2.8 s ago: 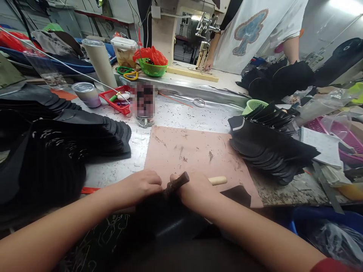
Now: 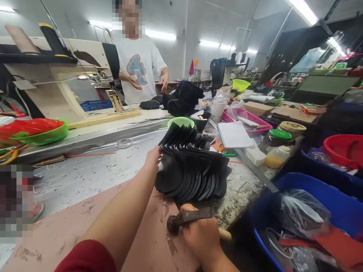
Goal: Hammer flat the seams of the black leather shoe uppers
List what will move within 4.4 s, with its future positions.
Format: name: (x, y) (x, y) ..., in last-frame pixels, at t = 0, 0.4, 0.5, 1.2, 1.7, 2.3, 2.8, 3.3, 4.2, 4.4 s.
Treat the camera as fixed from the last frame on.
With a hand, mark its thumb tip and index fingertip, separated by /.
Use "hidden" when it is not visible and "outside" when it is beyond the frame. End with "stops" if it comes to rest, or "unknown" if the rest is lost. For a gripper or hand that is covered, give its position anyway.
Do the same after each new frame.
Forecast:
hammer with wooden handle: (194, 220) (194, 217) (193, 218) (184, 242) (182, 240) (183, 236) (174, 253) (164, 270) outside outside
black leather shoe upper: (169, 168) (103, 168) (92, 178) outside outside outside outside outside outside outside
left hand: (164, 148)/(162, 149) (105, 145)/(113, 145) (89, 177)/(101, 177) outside/(151, 271) outside/(161, 271) outside outside outside outside outside
right hand: (188, 220)/(182, 215) (186, 219)/(183, 214) (187, 218)/(184, 215) (176, 245)/(174, 241) (170, 241)/(168, 242) (172, 243)/(171, 243) (161, 266)/(161, 266) unknown

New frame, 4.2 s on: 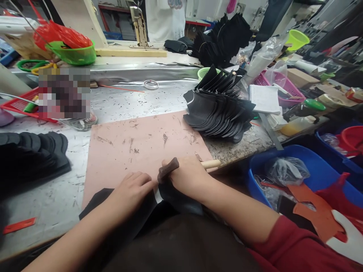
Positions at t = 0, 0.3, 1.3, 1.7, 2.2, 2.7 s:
hammer with wooden handle: (179, 168) (178, 167) (166, 178) (152, 183) (139, 185) (126, 182)
black leather shoe upper: (157, 198) (156, 198) (151, 207) (141, 213) (134, 218) (129, 222)
left hand: (149, 187)/(158, 187) (146, 187)/(153, 188) (125, 194)/(138, 197) (115, 197)/(129, 199) (105, 199)/(118, 202) (79, 216)/(101, 212)
right hand: (171, 170)/(169, 173) (169, 171)/(168, 172) (156, 182)/(153, 185) (143, 186)/(142, 189) (132, 187)/(130, 189) (118, 188)/(117, 191)

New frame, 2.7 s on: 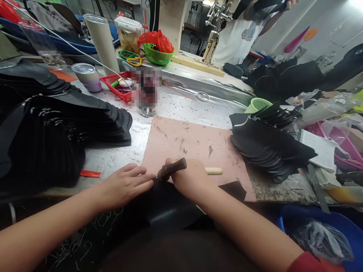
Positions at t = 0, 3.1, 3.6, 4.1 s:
hammer with wooden handle: (180, 169) (265, 173) (213, 165) (220, 168)
black leather shoe upper: hidden (219, 166) (198, 175) (192, 178)
left hand: (142, 180)/(154, 185) (219, 164)/(213, 171) (213, 187)/(213, 188) (225, 123)/(199, 141)
right hand: (174, 172)/(170, 174) (256, 171)/(249, 166) (208, 164)/(202, 164) (214, 167)/(207, 163)

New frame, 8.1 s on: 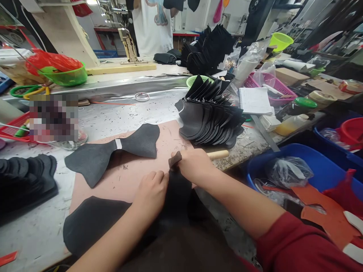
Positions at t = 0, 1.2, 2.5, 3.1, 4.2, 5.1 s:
hammer with wooden handle: (186, 158) (178, 168) (162, 183) (159, 187) (158, 183) (140, 182)
black leather shoe upper: (142, 219) (138, 221) (131, 226) (130, 227) (146, 212) (139, 219)
left hand: (163, 182)/(167, 178) (153, 187)/(160, 188) (131, 204)/(142, 205) (127, 205)/(135, 206) (128, 195)/(137, 200) (107, 201)/(117, 206)
right hand: (178, 159)/(177, 162) (174, 169)/(171, 170) (154, 188)/(153, 189) (152, 190)/(152, 192) (153, 184)/(151, 186) (135, 192)/(133, 194)

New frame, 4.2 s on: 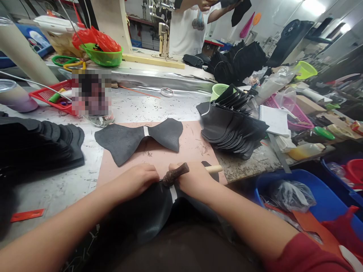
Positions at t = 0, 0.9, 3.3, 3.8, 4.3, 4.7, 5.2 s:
hammer with wooden handle: (184, 173) (166, 169) hidden (226, 165) (224, 166) (224, 167) (223, 163)
black leather shoe upper: (145, 133) (145, 133) (145, 133) (145, 137) (183, 195) (181, 204) (182, 204)
black leather shoe upper: (170, 196) (164, 201) hidden hidden hidden hidden hidden
left hand: (153, 178)/(159, 185) (133, 179)/(140, 186) unknown
right hand: (180, 172)/(175, 175) (161, 176)/(157, 178) unknown

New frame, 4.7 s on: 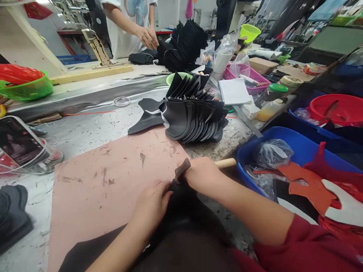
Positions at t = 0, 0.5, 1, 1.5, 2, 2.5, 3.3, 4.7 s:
hammer with wooden handle: (192, 168) (189, 165) (188, 165) (185, 169) (179, 177) (171, 187) (161, 199) (150, 209)
black leather shoe upper: (156, 230) (157, 233) (154, 232) (149, 236) (147, 239) (143, 239) (137, 246) (125, 263)
left hand: (168, 190)/(172, 185) (165, 191)/(173, 186) (164, 188)/(168, 187) (160, 197)/(163, 197) (150, 206)/(158, 205) (140, 214)/(150, 214) (128, 226)/(140, 225) (110, 238)/(123, 239)
right hand: (188, 171)/(186, 175) (181, 168)/(180, 171) (182, 166)/(180, 166) (176, 175)/(174, 177) (169, 184)/(167, 187) (162, 196)/(161, 199) (150, 205)/(152, 208) (139, 218)/(138, 221)

